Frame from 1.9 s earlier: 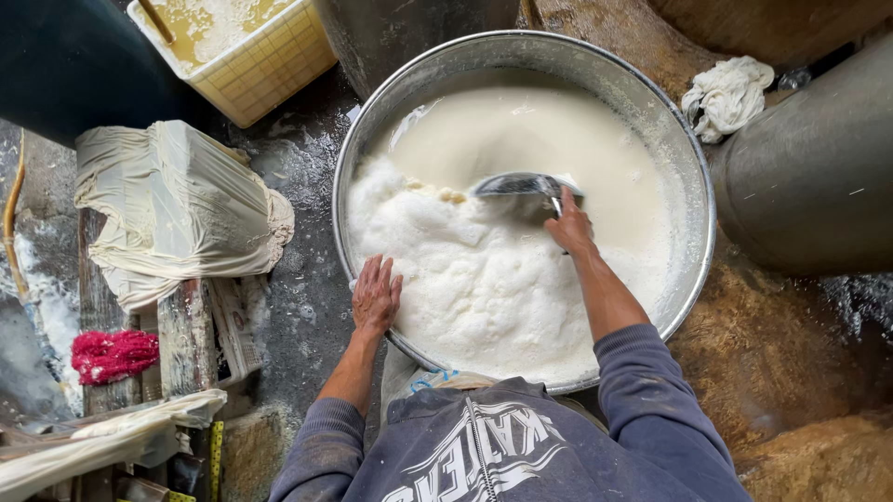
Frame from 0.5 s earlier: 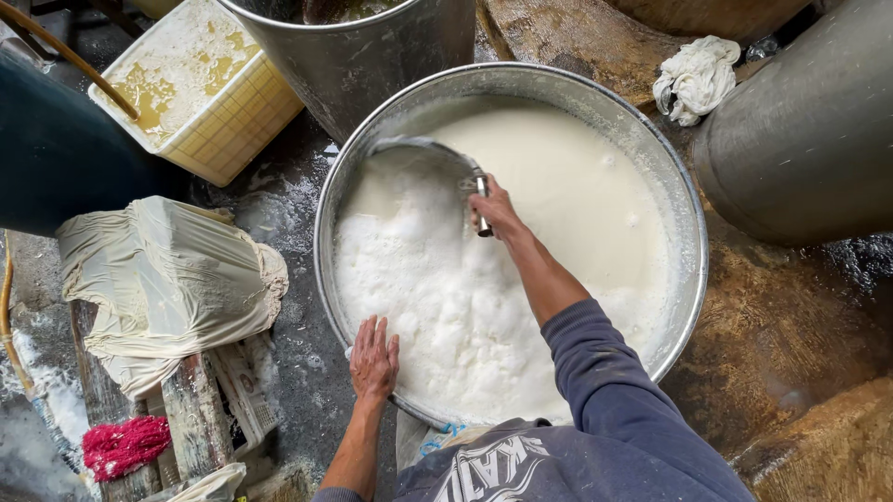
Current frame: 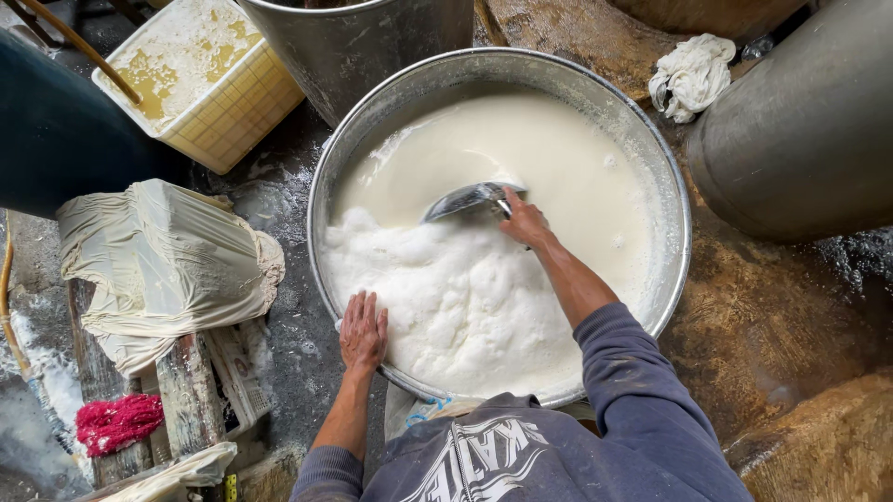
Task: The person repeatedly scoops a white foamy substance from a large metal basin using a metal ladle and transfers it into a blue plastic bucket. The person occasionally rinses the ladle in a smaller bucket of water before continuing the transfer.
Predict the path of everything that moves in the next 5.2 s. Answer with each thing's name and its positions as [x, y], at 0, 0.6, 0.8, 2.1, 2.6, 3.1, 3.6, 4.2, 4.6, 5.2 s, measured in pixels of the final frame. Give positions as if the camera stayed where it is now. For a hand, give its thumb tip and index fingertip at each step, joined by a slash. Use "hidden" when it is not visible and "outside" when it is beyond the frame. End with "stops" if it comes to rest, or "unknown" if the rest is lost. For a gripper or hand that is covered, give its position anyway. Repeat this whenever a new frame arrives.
wide metal ladle: [472, 201] [592, 241] [577, 232] [451, 223] [498, 267] [507, 358] outside outside outside outside
left hand: [384, 311]/[372, 294] [388, 312]/[376, 295] [389, 310]/[377, 292] [390, 316]/[378, 296] [383, 315]/[379, 290] [405, 369]/[413, 340] outside outside outside [502, 455]/[517, 454]
right hand: [507, 226]/[509, 186] [613, 299]/[629, 269] [597, 303]/[610, 281] [483, 247]/[486, 220] [502, 303]/[519, 271] [514, 458]/[570, 422] outside outside outside outside

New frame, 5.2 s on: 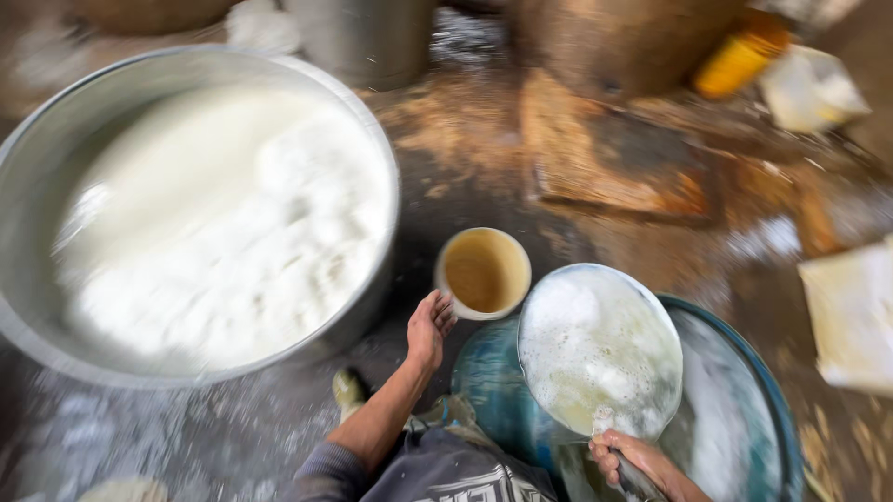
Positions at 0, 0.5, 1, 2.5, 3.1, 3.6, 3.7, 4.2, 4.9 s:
wide metal ladle: [600, 353] [416, 287] [464, 201] [664, 380] [446, 282] [396, 207] [455, 199] [753, 405] [680, 407]
left hand: [430, 298]/[440, 292] [294, 308]/[307, 298] [333, 281]/[338, 279] [460, 304]/[462, 297] [304, 308]/[312, 301] [305, 293]/[318, 295] [327, 286]/[333, 287] [562, 343]/[554, 317] [576, 380]/[566, 343]
right hand: [602, 437]/[596, 447] [472, 345]/[476, 356] [481, 279]/[479, 285] [649, 460]/[651, 472] [480, 347]/[484, 361] [428, 276]/[431, 280] [456, 272]/[457, 278] [705, 447]/[704, 457] [630, 440]/[627, 446]

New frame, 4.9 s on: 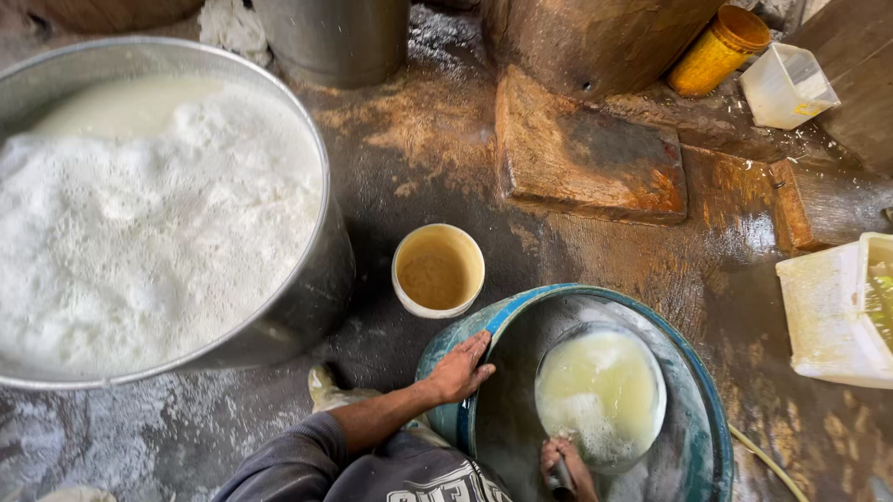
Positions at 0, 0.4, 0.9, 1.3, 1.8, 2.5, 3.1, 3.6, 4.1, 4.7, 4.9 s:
wide metal ladle: [600, 396] [576, 334] [360, 274] [300, 230] [224, 77] [31, 155] [111, 210] [220, 131] [175, 142] outside [37, 240]
left hand: [490, 369]/[485, 333] [396, 313]/[387, 294] [219, 307]/[225, 302] [150, 329]/[145, 322] [147, 367]/[96, 396] [152, 388]/[87, 408] [139, 373]/[79, 406] [137, 361]/[79, 392] [142, 365]/[85, 396] [151, 370]/[98, 401] [150, 379]/[92, 412]
right hand: [552, 429]/[549, 435] [555, 402]/[540, 413] [379, 344]/[376, 359] [330, 289]/[332, 295] [278, 111]/[282, 97] [73, 166]/[78, 159] [172, 203]/[147, 166] [284, 150]/[277, 133] [236, 174]/[239, 177] [72, 201]/[62, 180] [101, 232]/[66, 198]

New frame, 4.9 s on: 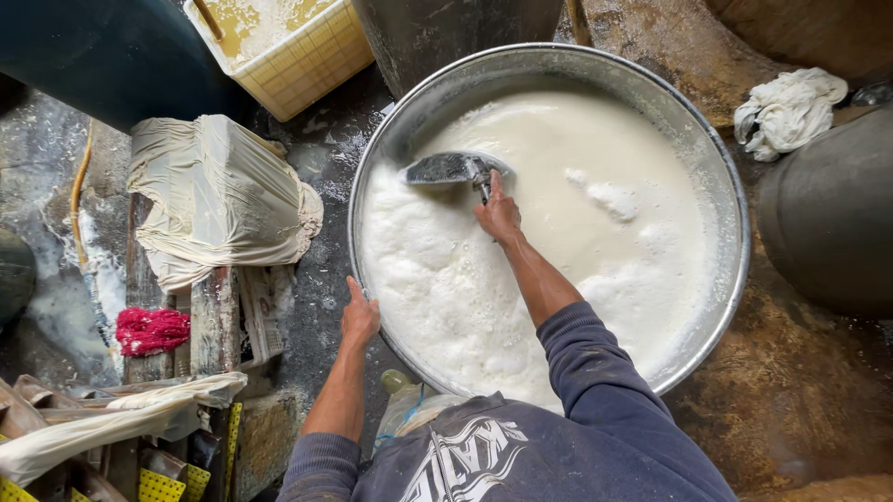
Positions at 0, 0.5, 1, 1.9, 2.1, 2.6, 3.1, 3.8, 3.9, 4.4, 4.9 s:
wide metal ladle: [458, 172] [538, 209] [622, 274] [504, 121] [459, 146] [513, 204] [631, 279] [542, 150] [514, 136] [479, 169] [553, 231]
left hand: [376, 301]/[344, 275] [378, 292]/[347, 263] [386, 290]/[353, 263] [381, 298]/[349, 272] [373, 301]/[342, 276] [375, 295]/[345, 267] [395, 285]/[361, 256] [379, 285]/[349, 259] stops
right hand: [481, 206]/[500, 167] [556, 257]/[586, 220] [623, 347]/[643, 335] [522, 176]/[538, 165] [489, 182]/[514, 148] [531, 245]/[557, 205] [623, 340]/[640, 331] [549, 204]/[550, 207] [531, 184]/[536, 178] [499, 209]/[522, 173] [563, 276]/[597, 245]

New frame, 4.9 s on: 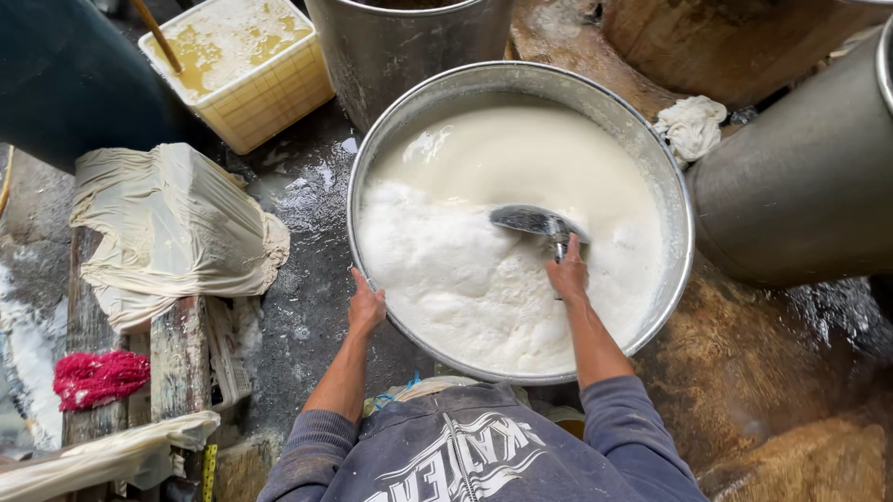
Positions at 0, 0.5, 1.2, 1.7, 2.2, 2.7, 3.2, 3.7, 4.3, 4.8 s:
wide metal ladle: [537, 223] [604, 267] [515, 142] [482, 184] [553, 235] [592, 260] [527, 171] [474, 176] [548, 223] [594, 257]
right hand: [551, 261]/[576, 232] [605, 324]/[615, 314] [525, 198]/[530, 193] [506, 216]/[520, 183] [569, 274]/[593, 243] [598, 320]/[609, 308] [540, 228]/[543, 224] [504, 206]/[510, 178] [564, 261]/[583, 226] [596, 318]/[610, 306]

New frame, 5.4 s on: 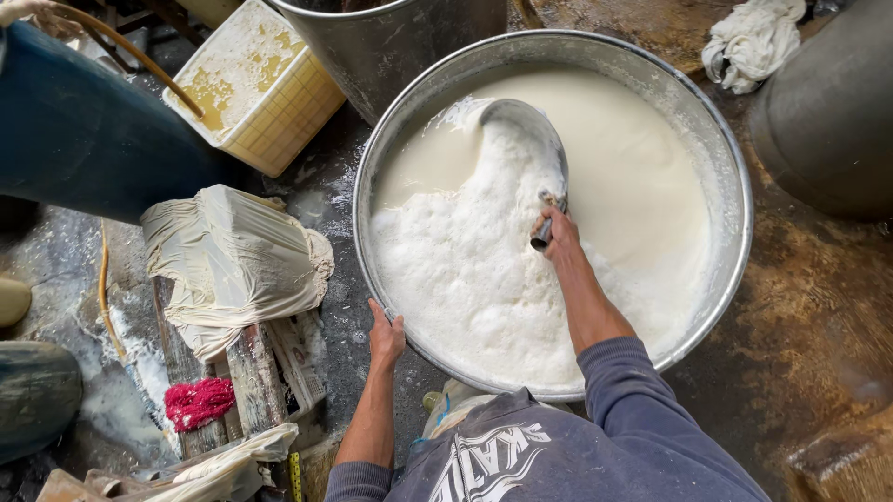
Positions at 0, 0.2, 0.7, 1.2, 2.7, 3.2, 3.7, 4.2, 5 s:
wide metal ladle: [527, 146] [489, 125] [486, 187] [573, 232] [460, 181] [543, 228] [579, 297] [527, 376] outside
left hand: [399, 318]/[366, 300] [401, 321]/[369, 303] [395, 321]/[361, 301] [390, 315]/[358, 294] [385, 324]/[351, 304] [400, 322]/[365, 298] [403, 321]/[395, 310] [409, 333]/[407, 324] outside
right hand: [542, 207]/[547, 203] [518, 180]/[523, 166] [518, 213]/[525, 174] [591, 274]/[618, 234] [498, 205]/[505, 170] [563, 257]/[577, 220] [578, 333]/[609, 301] [537, 483]/[586, 448] outside

